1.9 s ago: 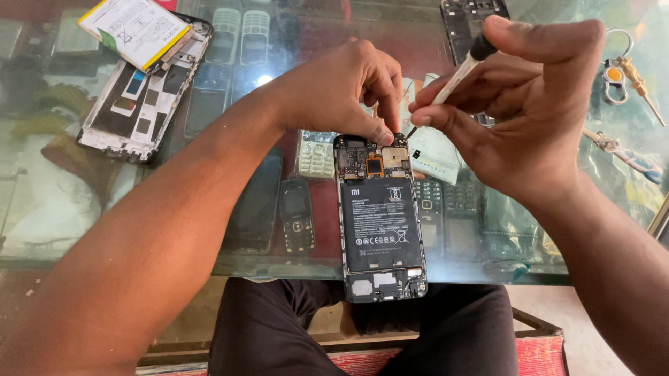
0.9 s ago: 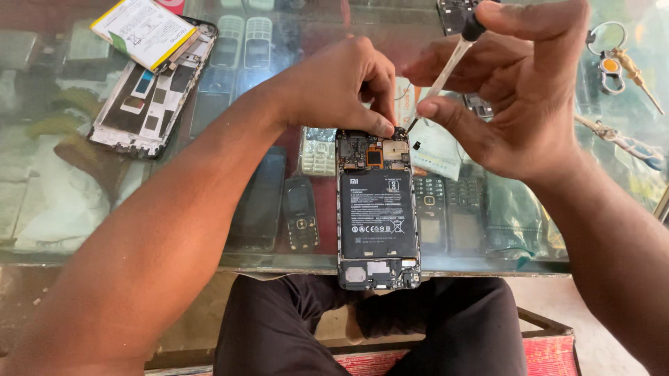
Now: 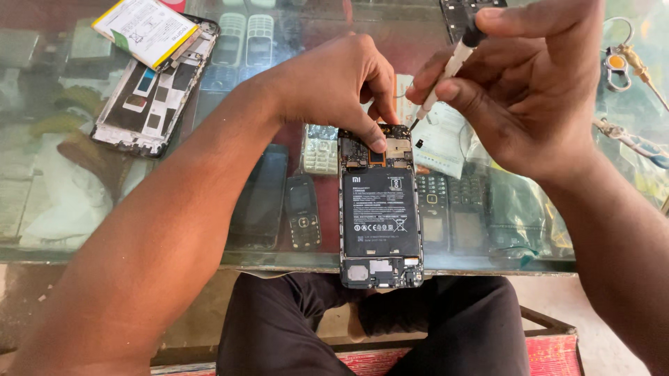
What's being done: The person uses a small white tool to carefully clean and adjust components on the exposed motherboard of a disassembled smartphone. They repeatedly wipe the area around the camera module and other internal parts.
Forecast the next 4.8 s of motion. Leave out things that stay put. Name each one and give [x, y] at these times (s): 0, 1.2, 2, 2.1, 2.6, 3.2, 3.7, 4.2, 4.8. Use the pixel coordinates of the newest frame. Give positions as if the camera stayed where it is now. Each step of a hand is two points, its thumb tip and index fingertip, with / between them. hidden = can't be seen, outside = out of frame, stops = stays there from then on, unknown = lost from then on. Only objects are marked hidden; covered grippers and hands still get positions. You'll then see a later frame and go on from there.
small white screwdriver with black cap: [447, 73] [446, 76] [492, 64] [633, 57] [500, 119] [501, 42] [503, 37] [521, 46] [552, 136]
opened Mi smartphone with exposed motherboard: [379, 207] [382, 209] [386, 209] [383, 202] [415, 213] stops
left hand: [375, 152]/[388, 125] [376, 151]/[388, 123] [377, 154]/[390, 127] [376, 149]/[387, 122] [378, 82]/[379, 78] [368, 14]/[369, 8] [379, 11]/[383, 7] [403, 14]/[406, 17] [423, 74]/[410, 79]
right hand: [442, 89]/[502, 29] [449, 85]/[494, 33] [456, 84]/[524, 32] [495, 111]/[563, 73] [513, 95]/[507, 96] [517, 12]/[508, 11] [516, 14]/[510, 11] [540, 21]/[531, 20] [565, 119]/[565, 107]

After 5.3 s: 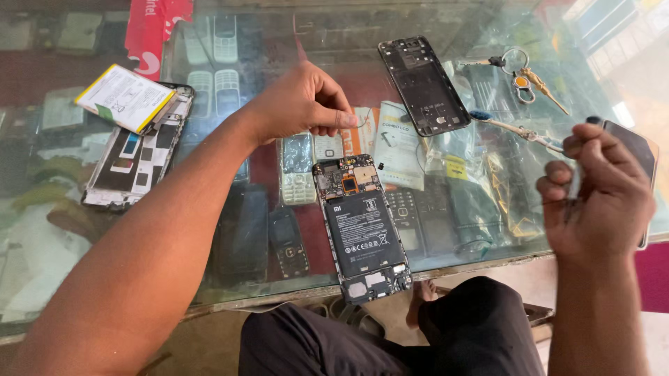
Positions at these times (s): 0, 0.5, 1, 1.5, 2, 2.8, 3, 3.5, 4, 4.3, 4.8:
small white screwdriver with black cap: [579, 172] [573, 91] [485, 54] [473, 66] [474, 69] [450, 75] [450, 74] [440, 61] [389, 118] [384, 130] [406, 97]
left hand: [355, 123]/[348, 126] [364, 104]/[355, 108] [379, 115]/[369, 120] [380, 118]/[369, 121] [380, 120]/[370, 121] [376, 123]/[369, 119] [378, 122]/[368, 120] [380, 124]/[374, 121] [366, 133]/[377, 122] [361, 132]/[376, 126] [366, 138]/[377, 127]
right hand: [597, 149]/[582, 143] [538, 128]/[546, 121] [478, 92]/[474, 78] [464, 103]/[469, 90] [465, 103]/[464, 91] [450, 112]/[443, 97] [450, 110]/[447, 96] [430, 100]/[435, 91] [392, 157]/[393, 149] [391, 167]/[391, 157] [404, 136]/[413, 131]

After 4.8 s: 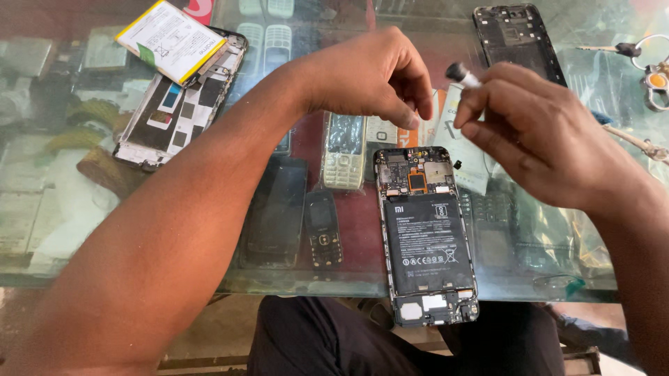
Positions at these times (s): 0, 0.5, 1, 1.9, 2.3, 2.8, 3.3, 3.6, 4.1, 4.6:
small white screwdriver with black cap: [471, 82] [526, 35] [525, 37] [503, 50] [505, 49] [483, 59] [490, 53] [490, 56] [480, 71] [451, 124]
left hand: [414, 127]/[427, 115] [424, 157]/[419, 138] [426, 153]/[428, 140] [356, 185]/[452, 151] [359, 171]/[450, 145] [379, 144]/[406, 132] [393, 151]/[398, 137] [388, 156]/[396, 139] [387, 164]/[390, 136] [408, 168]/[397, 131]
right hand: [463, 128]/[474, 123] [502, 82]/[512, 78] [502, 84]/[510, 79] [489, 98]/[498, 94] [489, 98]/[498, 92] [474, 107]/[476, 101] [478, 99]/[485, 94] [478, 102]/[481, 95] [469, 118]/[472, 110] [469, 168]/[457, 163]

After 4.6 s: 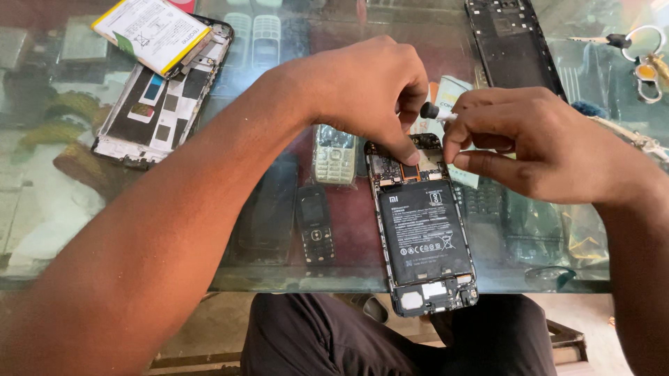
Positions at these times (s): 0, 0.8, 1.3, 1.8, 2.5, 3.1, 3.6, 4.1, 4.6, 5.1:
small white screwdriver with black cap: [446, 116] [447, 124] [457, 124] [460, 133] [454, 121] [454, 122] [455, 118] [447, 129] [444, 132] [443, 123]
right hand: [464, 161]/[453, 156] [462, 178]/[451, 173] [469, 186]/[447, 172] [470, 181]/[448, 174] [468, 168]/[454, 160] [466, 163]/[453, 149] [473, 145]/[473, 139] [462, 168]/[448, 159] [458, 174]/[441, 165] [457, 153]/[455, 145]

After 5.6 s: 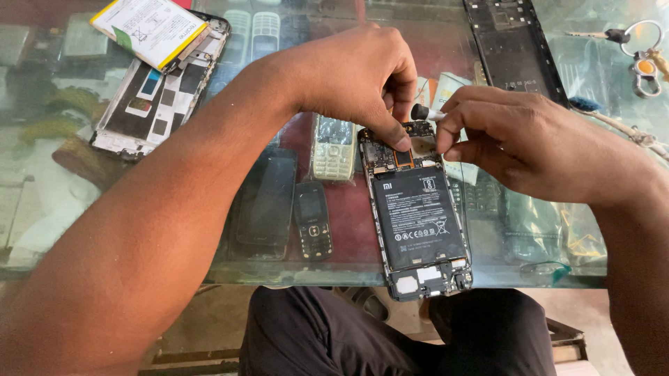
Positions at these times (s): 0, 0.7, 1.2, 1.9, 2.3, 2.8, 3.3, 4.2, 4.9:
small white screwdriver with black cap: [437, 115] [436, 123] [447, 111] [493, 70] [490, 76] [510, 49] [589, 161] [599, 219] [566, 226]
left hand: [397, 148]/[389, 121] [396, 149]/[387, 121] [397, 150]/[390, 122] [444, 136]/[450, 123] [440, 146]/[442, 139] [448, 127]/[425, 116] [465, 111]/[447, 94] [510, 168]/[519, 142] [524, 176]/[543, 127]
right hand: [454, 155]/[448, 144] [452, 164]/[445, 156] [459, 156]/[452, 147] [459, 127]/[469, 108] [451, 151]/[463, 124] [470, 122]/[491, 99] [600, 168]/[596, 161] [544, 182]/[570, 180] [527, 177]/[543, 174]

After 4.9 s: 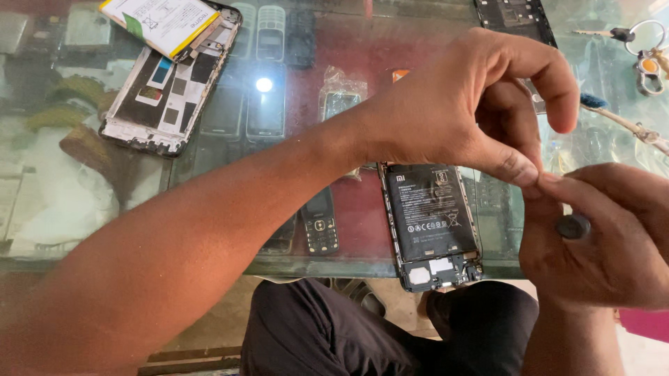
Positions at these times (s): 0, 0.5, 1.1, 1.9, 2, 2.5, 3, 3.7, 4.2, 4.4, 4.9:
small white screwdriver with black cap: [573, 227] [548, 189] [507, 166] [404, 147] [405, 147] [411, 145] [414, 144] [423, 160] [415, 154] [423, 147] [565, 49]
left hand: [537, 176]/[561, 127] [517, 173]/[543, 125] [394, 127]/[417, 101] [383, 128]/[413, 108] [381, 127]/[411, 108] [383, 128]/[414, 106] [382, 130]/[415, 109] [384, 127]/[416, 102] [385, 129]/[415, 105] [382, 129]/[413, 107] [380, 140]/[420, 107]
right hand: [535, 177]/[552, 175] [517, 175]/[542, 173] [481, 167]/[497, 161] [404, 167]/[399, 139] [405, 166]/[399, 143] [404, 168]/[393, 139] [404, 165]/[389, 136] [437, 167]/[397, 153] [419, 167]/[388, 156] [427, 159]/[396, 150] [561, 52]/[527, 62]

